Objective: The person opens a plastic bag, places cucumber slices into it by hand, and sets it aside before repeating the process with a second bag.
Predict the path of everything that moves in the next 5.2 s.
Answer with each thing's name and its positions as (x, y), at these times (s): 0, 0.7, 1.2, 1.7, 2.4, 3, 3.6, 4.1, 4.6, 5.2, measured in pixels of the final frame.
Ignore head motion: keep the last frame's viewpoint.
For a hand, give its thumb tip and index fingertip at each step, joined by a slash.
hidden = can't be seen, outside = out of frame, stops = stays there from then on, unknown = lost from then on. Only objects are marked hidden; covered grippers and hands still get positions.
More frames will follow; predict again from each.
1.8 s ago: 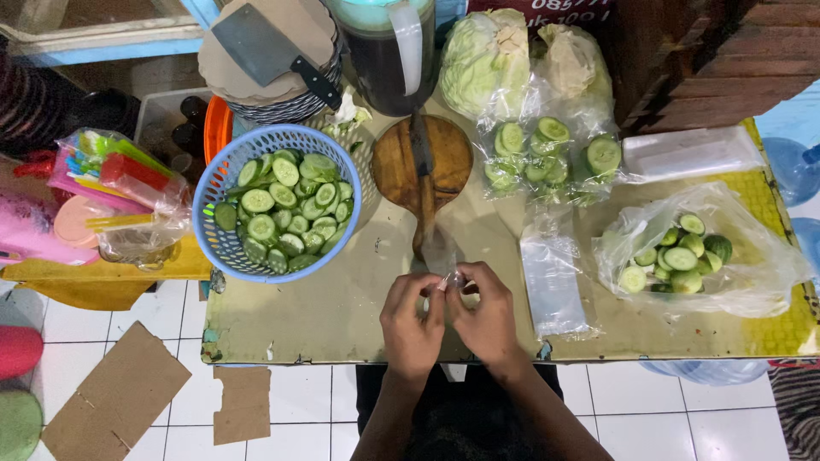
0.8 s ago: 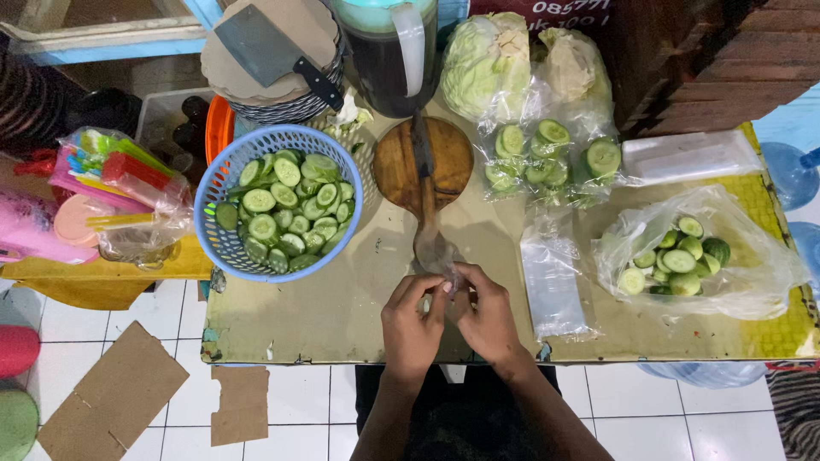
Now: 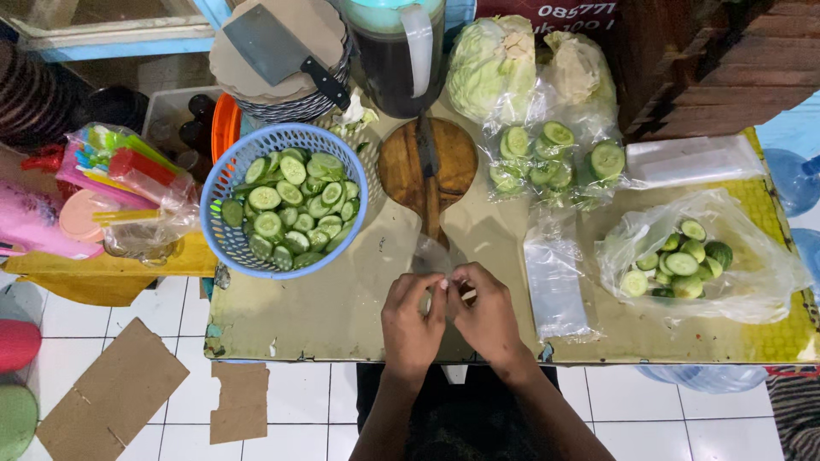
small clear plastic bag: (434, 260) (426, 256) (431, 260) (434, 266) (434, 263) (427, 264) (424, 274) (426, 270) (425, 284) (439, 305)
left hand: (441, 286)/(438, 276) (440, 283)/(437, 272) (443, 276)/(434, 273) (424, 279)/(415, 281) (431, 272)/(425, 268) (431, 270)/(419, 276) (432, 287)/(427, 304) (431, 289)/(425, 297) (437, 312)/(426, 290) (446, 324)/(438, 284)
right hand: (448, 283)/(454, 276) (445, 288)/(455, 287) (447, 274)/(461, 267) (453, 271)/(464, 278) (455, 278)/(455, 261) (448, 292)/(441, 274) (433, 287)/(436, 280) (433, 277)/(428, 255) (436, 296)/(428, 273) (440, 318)/(438, 310)

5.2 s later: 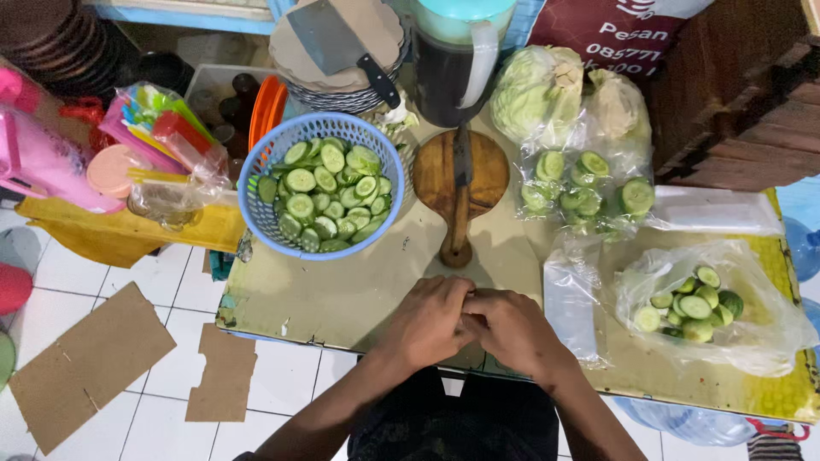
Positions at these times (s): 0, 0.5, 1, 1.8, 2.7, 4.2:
small clear plastic bag: (466, 311) (437, 317) (370, 317) (315, 318) (327, 316) (468, 309)
small stack of cucumber slices: hidden hidden hidden hidden (316, 214) (472, 283)
left hand: (470, 331)/(469, 291) (438, 335)/(431, 288) (388, 334)/(373, 307) (336, 324)/(315, 314) (347, 319)/(333, 310) (491, 289)/(492, 284)
right hand: (465, 324)/(463, 317) (429, 338)/(418, 322) (381, 309)/(369, 301) (287, 223)/(293, 210) (315, 206)/(318, 210) (473, 270)/(473, 262)

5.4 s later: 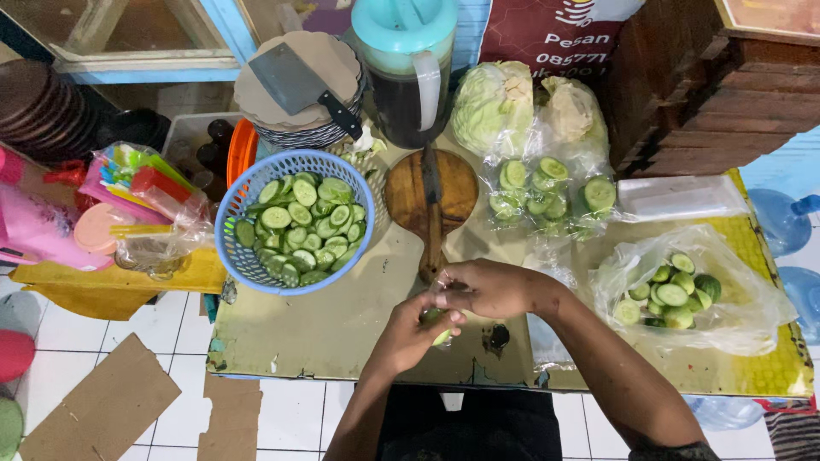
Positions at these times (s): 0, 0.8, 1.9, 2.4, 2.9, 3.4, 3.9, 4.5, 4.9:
small clear plastic bag: (441, 318) (460, 309) (591, 183) (582, 182) stops
small stack of cucumber slices: (439, 327) (462, 318) (589, 187) (582, 185) stops
small clear plastic bag: hidden hidden hidden hidden hidden (546, 288) (549, 287) (553, 284) (559, 271)
left hand: (455, 317)/(454, 308) (463, 315)/(460, 303) (487, 267)/(480, 257) (503, 270)/(497, 260) (539, 238)/(550, 238) (542, 259)/(543, 258) (534, 260)/(538, 261) (540, 254)/(546, 250) (553, 235)/(555, 229)
right hand: (440, 301)/(447, 301) (462, 265)/(473, 265) (607, 179)/(616, 170) (620, 178)/(633, 168) (536, 332)/(544, 312) stops

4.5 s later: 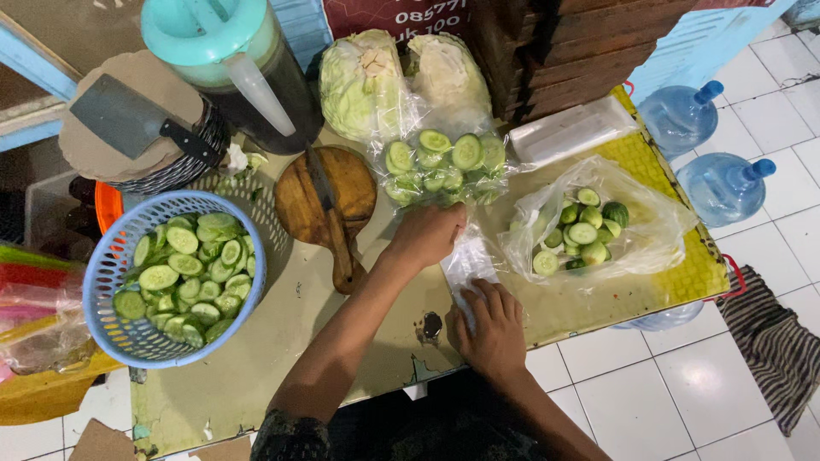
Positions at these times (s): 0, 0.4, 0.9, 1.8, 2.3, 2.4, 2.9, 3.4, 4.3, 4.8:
small clear plastic bag: (469, 260) (465, 250) (414, 249) (349, 296) (348, 307) (345, 304) (334, 300) (337, 294) (337, 295) (330, 308)
left hand: (451, 232)/(456, 226) (452, 213)/(453, 207) (394, 244)/(380, 242) (355, 320)/(343, 319) (338, 318)/(330, 321) (333, 321)/(327, 319) (338, 321)/(326, 319) (336, 313)/(328, 311) (347, 324)/(332, 320) (351, 327)/(343, 331)
right hand: (458, 313)/(464, 288) (459, 313)/(465, 288) (455, 312)/(462, 289) (366, 316)/(370, 305) (368, 315)/(368, 304) (365, 313)/(368, 301) (362, 307)/(355, 297) (366, 305)/(372, 304) (361, 311)/(366, 310) (359, 317)/(359, 308)

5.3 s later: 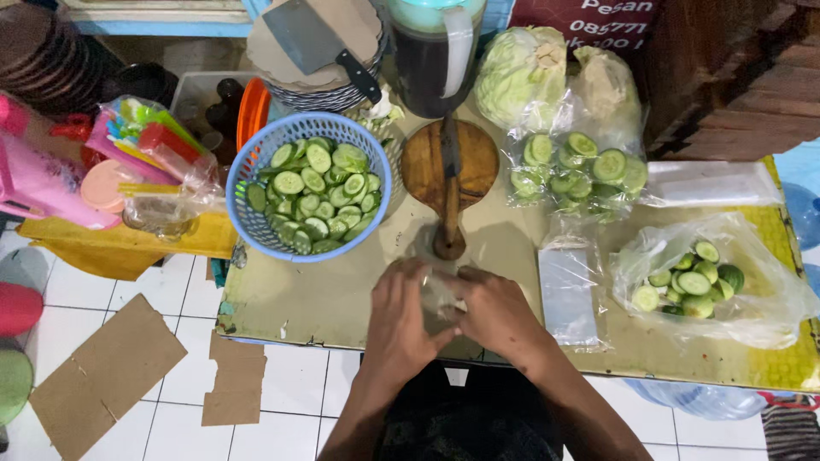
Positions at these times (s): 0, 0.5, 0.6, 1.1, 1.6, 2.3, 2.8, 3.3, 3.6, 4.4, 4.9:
small clear plastic bag: (437, 288) (444, 301) (442, 302) (419, 298) (367, 307) (349, 304) (356, 290) (433, 269) (471, 274) (496, 285) (501, 297)
small stack of cucumber slices: hidden hidden hidden hidden hidden (337, 142) (383, 200) (453, 246) (488, 248) (516, 254) (526, 246)
left hand: (451, 327)/(425, 268) (444, 318)/(436, 284) (442, 319)/(432, 283) (415, 312)/(406, 283) (387, 310)/(368, 299) (374, 305)/(353, 296) (376, 280)/(364, 266) (452, 260)/(435, 236) (501, 268)/(472, 249) (526, 281)/(497, 258) (532, 302)/(513, 282)
right hand: (446, 307)/(439, 271) (439, 324)/(444, 310) (438, 325)/(435, 308) (414, 315)/(400, 295) (359, 228)/(354, 213) (340, 144)/(339, 131) (389, 184)/(381, 178) (466, 252)/(460, 234) (502, 252)/(506, 237) (526, 257)/(525, 236) (536, 253)/(539, 232)

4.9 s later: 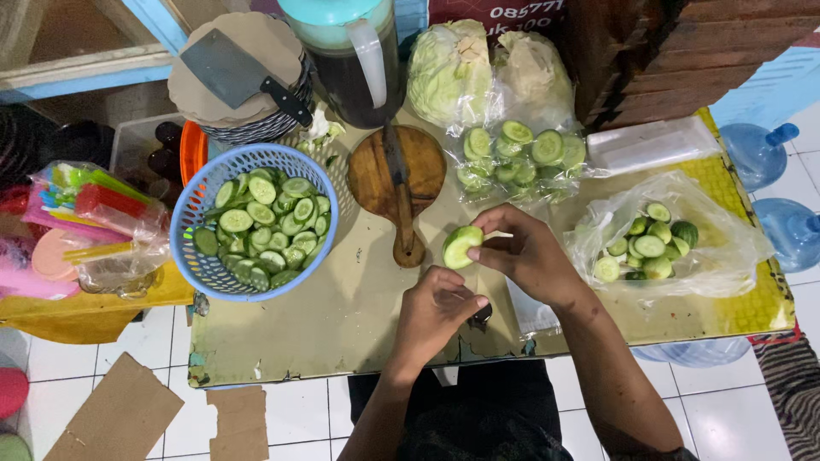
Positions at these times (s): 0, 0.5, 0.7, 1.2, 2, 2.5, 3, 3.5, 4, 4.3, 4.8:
small clear plastic bag: (452, 300) (453, 303) (453, 306) (460, 309) (467, 303) (470, 287) (472, 198) (487, 124) stops
small stack of cucumber slices: (463, 247) (453, 275) (450, 280) (460, 312) (465, 308) (470, 296) (471, 207) (490, 126) stops
left hand: (482, 300)/(462, 282) (478, 294)/(464, 281) (478, 297)/(465, 279) (473, 297)/(465, 286) (485, 297)/(470, 286) (482, 293)/(474, 279) (472, 189)/(456, 190) (492, 109)/(468, 117) (496, 120)/(480, 109) (521, 213)/(535, 203) (530, 224)/(537, 222)
right hand: (473, 252)/(473, 230) (463, 283)/(462, 262) (464, 287)/(461, 268) (454, 294)/(460, 294) (473, 277)/(477, 284) (482, 259)/(487, 253) (547, 198)/(558, 182) (537, 232)/(548, 219) (535, 279)/(543, 263) (530, 297)/(540, 275) (531, 296)/(541, 278)

